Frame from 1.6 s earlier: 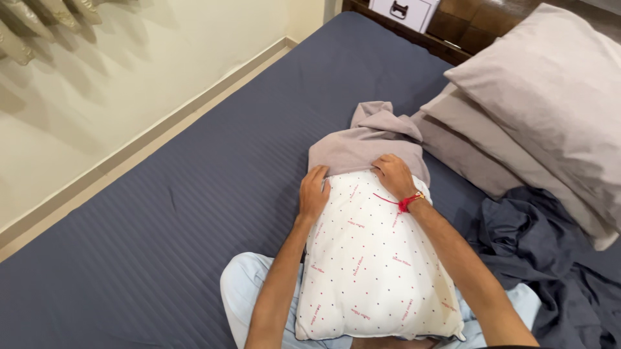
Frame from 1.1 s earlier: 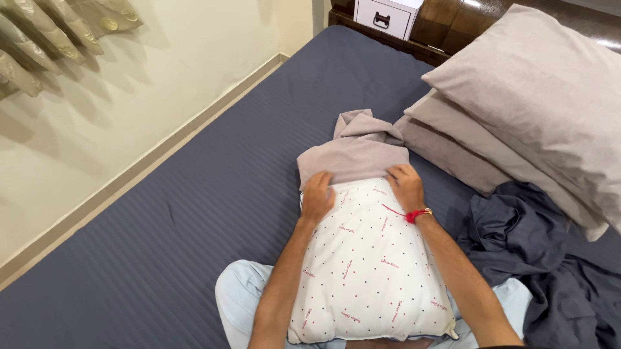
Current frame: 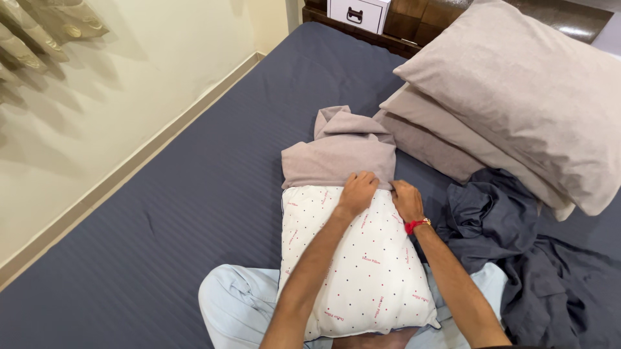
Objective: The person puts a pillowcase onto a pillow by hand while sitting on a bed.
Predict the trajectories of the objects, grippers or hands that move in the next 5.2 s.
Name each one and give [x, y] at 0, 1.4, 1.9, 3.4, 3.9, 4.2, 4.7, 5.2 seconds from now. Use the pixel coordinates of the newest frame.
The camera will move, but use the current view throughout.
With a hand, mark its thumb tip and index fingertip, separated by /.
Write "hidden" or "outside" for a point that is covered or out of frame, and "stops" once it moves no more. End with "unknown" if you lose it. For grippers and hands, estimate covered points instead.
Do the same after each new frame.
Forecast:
white dotted pillow: [355, 260] [348, 249] [374, 236] [360, 252] [362, 253] [360, 255] [369, 262] [363, 260]
mauve pillowcase: [342, 155] [341, 148] [336, 108] [344, 147] [346, 149] [342, 148] [346, 159] [345, 152]
left hand: [371, 189]/[375, 184] [295, 187]/[288, 179] [399, 165]/[413, 133] [319, 204]/[311, 191] [314, 200]/[310, 192] [324, 186]/[322, 178] [343, 194]/[343, 187] [369, 196]/[367, 179]
right hand: [396, 191]/[391, 182] [338, 187]/[343, 174] [385, 181]/[382, 175] [353, 180]/[349, 172] [325, 194]/[322, 191] [358, 176]/[358, 174] [389, 187]/[390, 183] [387, 185]/[383, 173]

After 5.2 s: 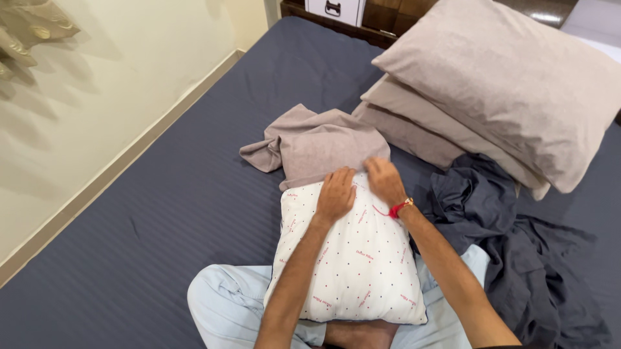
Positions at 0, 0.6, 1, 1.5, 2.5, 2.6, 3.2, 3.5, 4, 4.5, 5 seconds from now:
mauve pillowcase: [325, 145] [328, 145] [330, 149] [335, 150] [334, 155] [331, 146] [321, 131] [315, 148] [311, 145] [321, 150] [327, 152]
left hand: [351, 187]/[348, 171] [363, 187]/[366, 169] [375, 196]/[377, 188] [371, 190]/[381, 181] [305, 195]/[301, 199] [298, 196]/[290, 190] [293, 187]/[282, 181] [294, 192]/[288, 181] [320, 193]/[318, 178] [330, 198]/[328, 182] [340, 196]/[343, 192]
right hand: [367, 175]/[364, 163] [401, 183]/[399, 172] [392, 192]/[390, 188] [389, 196]/[388, 193] [387, 180]/[390, 181] [389, 177]/[394, 171] [379, 167]/[383, 151] [350, 182]/[348, 169] [366, 180]/[363, 171] [382, 192]/[383, 184] [364, 188]/[367, 189]

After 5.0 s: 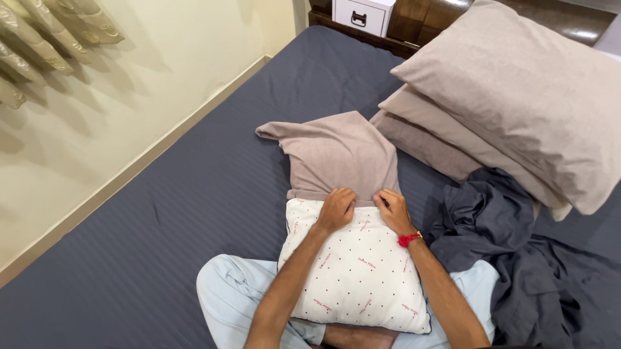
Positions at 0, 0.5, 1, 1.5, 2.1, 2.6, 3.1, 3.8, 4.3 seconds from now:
white dotted pillow: [354, 264] [350, 261] [347, 205] [349, 218] [350, 233] [349, 237] [349, 241] [353, 249] [349, 246]
mauve pillowcase: [340, 157] [334, 156] [321, 96] [326, 133] [326, 142] [326, 147] stops
left hand: [350, 201]/[353, 197] [314, 201]/[310, 200] [321, 168]/[326, 130] [305, 197]/[294, 185] [311, 211]/[302, 194] [311, 194]/[310, 190] [317, 196]/[318, 190] [340, 196]/[346, 190] [344, 194]/[346, 189]
right hand: [374, 195]/[377, 196] [371, 195]/[374, 191] [370, 184]/[374, 174] [393, 171]/[391, 166] [303, 193]/[300, 189] [336, 187]/[334, 184] [376, 175]/[373, 168] [380, 191]/[381, 186] [377, 194]/[371, 186]

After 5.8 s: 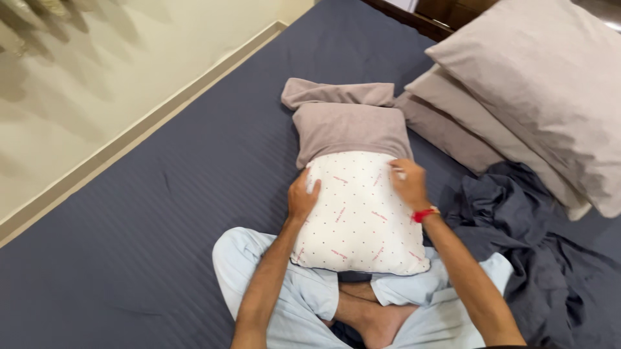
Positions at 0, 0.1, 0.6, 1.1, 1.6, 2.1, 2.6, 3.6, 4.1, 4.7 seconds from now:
white dotted pillow: [357, 211] [358, 212] [360, 219] [358, 225] [360, 228] [362, 229] [356, 231] [361, 216] [369, 204] [373, 200]
mauve pillowcase: [349, 122] [351, 122] [347, 123] [351, 128] [356, 130] [356, 132] [361, 140] [365, 129] [352, 106] [347, 112]
left hand: [318, 181]/[308, 167] [317, 181]/[311, 171] [312, 176]/[308, 164] [316, 179]/[320, 176] [333, 180]/[337, 177] [347, 185]/[354, 180] [375, 194]/[380, 192] [326, 173]/[324, 159] [329, 171]/[330, 152] [320, 191]/[316, 175]
right hand: [392, 168]/[390, 164] [351, 167]/[348, 160] [328, 173]/[320, 170] [365, 177]/[362, 171] [396, 178]/[393, 172] [413, 185]/[411, 180] [415, 198]/[413, 195] [407, 190]/[409, 179] [435, 188]/[432, 183] [317, 159]/[316, 157]

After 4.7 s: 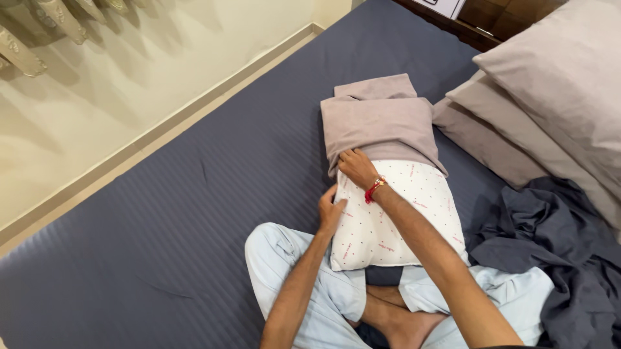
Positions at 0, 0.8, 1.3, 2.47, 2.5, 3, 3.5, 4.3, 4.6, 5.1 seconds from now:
white dotted pillow: [398, 213] [388, 229] [394, 231] [387, 243] [388, 243] [397, 205] [386, 231] [383, 239] [387, 239] [386, 247]
mauve pillowcase: [378, 124] [376, 140] [380, 140] [383, 150] [384, 150] [393, 112] [388, 142] [391, 148] [395, 149] [391, 155]
left hand: [345, 199]/[342, 183] [346, 195]/[347, 188] [348, 189]/[354, 183] [352, 194]/[349, 196] [351, 194]/[348, 196] [385, 179]/[391, 155] [341, 198]/[339, 188] [349, 198]/[351, 188] [350, 196]/[355, 192] [360, 205]/[362, 199]
right hand: [345, 167]/[343, 166] [405, 183]/[401, 176] [447, 199]/[444, 190] [421, 196]/[424, 199] [421, 197]/[424, 199] [425, 199]/[426, 192] [451, 180]/[451, 176] [383, 196]/[381, 191] [406, 198]/[402, 192] [441, 223]/[439, 212]

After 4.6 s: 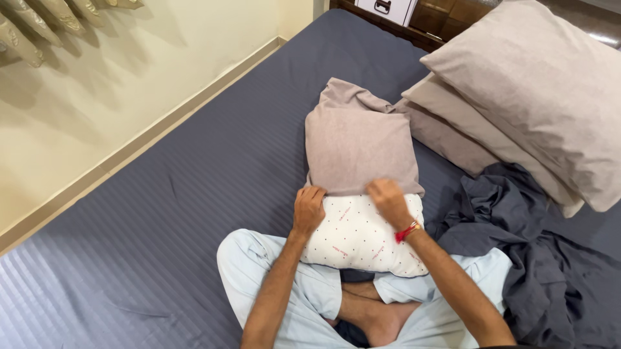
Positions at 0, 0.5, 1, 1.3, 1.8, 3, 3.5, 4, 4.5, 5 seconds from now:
white dotted pillow: [361, 233] [361, 240] [353, 241] [352, 240] [361, 244] [364, 225] [365, 194] [381, 198] [391, 198] [388, 204]
mauve pillowcase: [359, 145] [357, 152] [357, 154] [357, 152] [361, 154] [343, 137] [336, 104] [353, 128] [357, 127] [354, 132]
left hand: [321, 195]/[326, 191] [332, 203]/[334, 197] [394, 237]/[401, 225] [386, 224]/[390, 209] [357, 208]/[364, 202] [317, 190]/[308, 185] [347, 169]/[352, 143] [335, 201]/[331, 184] stops
right hand: [374, 191]/[370, 186] [409, 212]/[407, 201] [410, 208]/[412, 200] [416, 215]/[415, 208] [404, 203]/[403, 198] [406, 179]/[409, 171] [381, 191]/[387, 175] [438, 171]/[436, 165] [325, 184]/[327, 184] [362, 176]/[360, 172]

